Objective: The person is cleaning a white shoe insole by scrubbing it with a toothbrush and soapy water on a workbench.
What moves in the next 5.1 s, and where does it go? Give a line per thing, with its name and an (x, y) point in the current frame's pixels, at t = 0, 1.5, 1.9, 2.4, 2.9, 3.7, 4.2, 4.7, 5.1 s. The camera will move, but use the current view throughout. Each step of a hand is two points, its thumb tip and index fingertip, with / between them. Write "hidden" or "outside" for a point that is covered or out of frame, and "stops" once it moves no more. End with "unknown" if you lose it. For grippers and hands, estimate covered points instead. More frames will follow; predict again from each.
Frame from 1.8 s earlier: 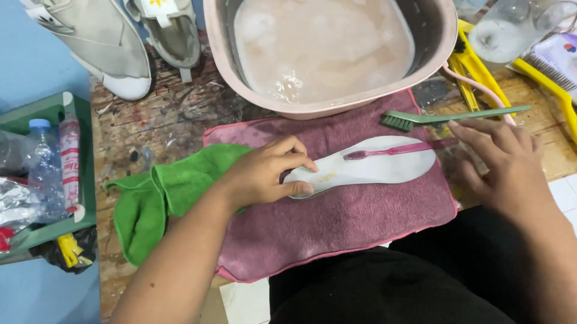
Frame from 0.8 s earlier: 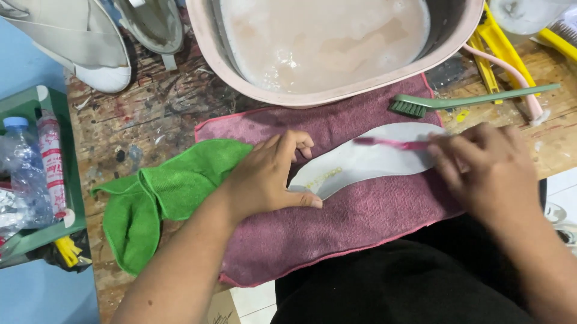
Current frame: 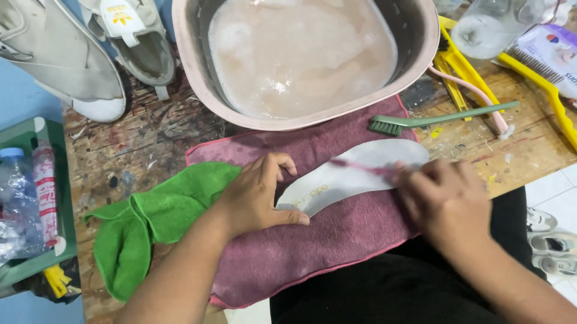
white shoe insole: (352, 174) (353, 176) (352, 179) (352, 178) (333, 181) (337, 193) stops
pink toothbrush: (386, 172) (446, 163) (433, 189) (459, 182) (434, 178) (397, 170) (381, 175) (368, 225) (425, 187)
left hand: (306, 224)/(288, 169) (305, 227)/(289, 170) (305, 227)/(293, 168) (306, 225)/(293, 183) (289, 214)/(270, 211) (296, 226)/(271, 237) stops
right hand: (387, 185)/(392, 178) (461, 192)/(469, 192) (448, 207)/(461, 207) (468, 207)/(486, 213) (454, 203)/(457, 182) (399, 196)/(393, 176) (394, 199)/(389, 184) (402, 240)/(390, 213) (437, 219)/(432, 202)

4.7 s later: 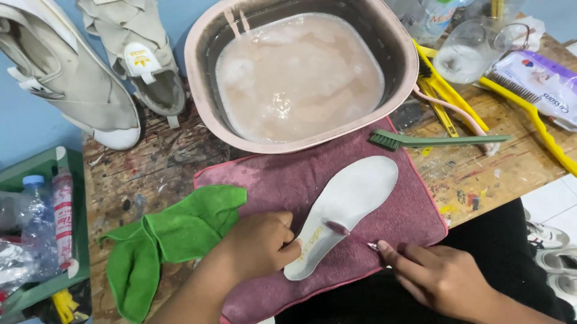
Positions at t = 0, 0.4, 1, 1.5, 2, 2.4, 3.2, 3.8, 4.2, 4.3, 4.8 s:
pink toothbrush: (370, 245) (422, 207) (389, 208) (345, 248) (372, 201) (356, 237) (409, 189) (408, 188) (370, 213) (343, 240) (400, 185)
right hand: (404, 259)/(391, 233) (438, 239)/(431, 222) (406, 229)/(400, 215) (374, 262)/(359, 238) (389, 224)/(382, 208) (383, 248)/(369, 224) (417, 225)/(411, 210) (418, 217)/(413, 203) (382, 244)/(373, 220) (372, 257)/(360, 231) (406, 215)/(400, 194)

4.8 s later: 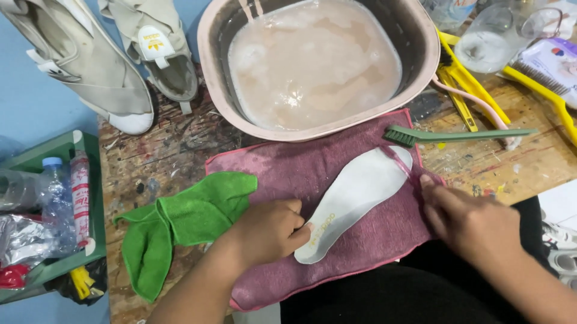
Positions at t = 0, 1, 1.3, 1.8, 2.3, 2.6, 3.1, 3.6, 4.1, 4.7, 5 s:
white shoe insole: (350, 199) (352, 200) (352, 198) (352, 197) (349, 196) (350, 197) (346, 182) (349, 177) stops
pink toothbrush: (416, 178) (408, 230) (386, 234) (429, 176) (359, 239) (372, 226) (445, 178) (420, 176) (482, 104) (426, 60) (425, 142)
left hand: (310, 227)/(287, 241) (310, 227)/(287, 240) (310, 227)/(287, 239) (311, 227)/(287, 242) (307, 227)/(286, 239) (307, 224)/(283, 236) (300, 199)/(296, 185) (321, 229)/(322, 185) (322, 216)/(318, 184) (323, 222)/(320, 179) (325, 223)/(320, 180)
right hand: (420, 208)/(414, 187) (433, 246)/(424, 227) (412, 250)/(403, 227) (432, 209)/(426, 197) (391, 254)/(375, 229) (397, 244)/(385, 220) (457, 194)/(460, 181) (443, 186)/(429, 179) (506, 110)/(498, 97) (457, 54)/(446, 48) (451, 154)/(446, 147)

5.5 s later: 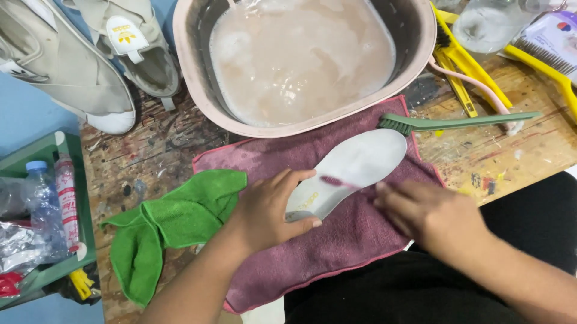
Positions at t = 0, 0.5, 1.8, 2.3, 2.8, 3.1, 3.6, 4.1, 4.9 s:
white shoe insole: (343, 174) (344, 171) (342, 178) (342, 177) (340, 177) (338, 179) (337, 175) (345, 185) (342, 191)
pink toothbrush: (371, 190) (404, 159) (411, 177) (371, 213) (370, 217) (373, 221) (373, 225) (379, 228) (369, 222)
left hand: (319, 223)/(312, 176) (323, 225)/(311, 173) (321, 228)/(310, 173) (318, 227)/(310, 170) (316, 228)/(311, 174) (304, 233)/(313, 174) (311, 233)/(311, 170) (323, 238)/(320, 178) (308, 222)/(294, 224)
right hand: (389, 202)/(387, 188) (402, 190)/(405, 177) (413, 204)/(417, 188) (380, 224)/(380, 213) (379, 228)/(378, 214) (383, 230)/(379, 213) (388, 234)/(382, 217) (396, 236)/(383, 218) (403, 233)/(379, 209)

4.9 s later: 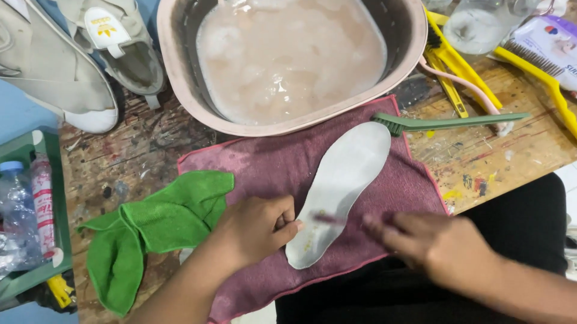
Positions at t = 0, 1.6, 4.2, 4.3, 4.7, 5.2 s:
pink toothbrush: (362, 224) (375, 189) stops
left hand: (299, 225)/(285, 227) (300, 225)/(282, 225) (298, 230)/(279, 226) (297, 230)/(279, 225) (301, 231)/(281, 227) (308, 229)/(294, 208)

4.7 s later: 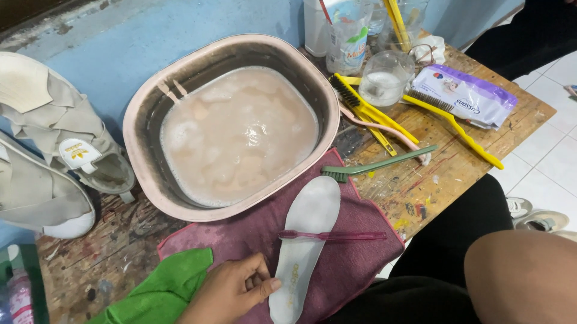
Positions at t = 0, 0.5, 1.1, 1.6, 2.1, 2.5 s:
white shoe insole: (303, 247) (305, 240) (304, 234) stops
pink toothbrush: (333, 236) (333, 236) (354, 188) (339, 217) (323, 237) (342, 203)
left hand: (279, 284)/(261, 285) (283, 283)/(269, 263) (271, 267)/(264, 264) (293, 292)/(269, 252) stops

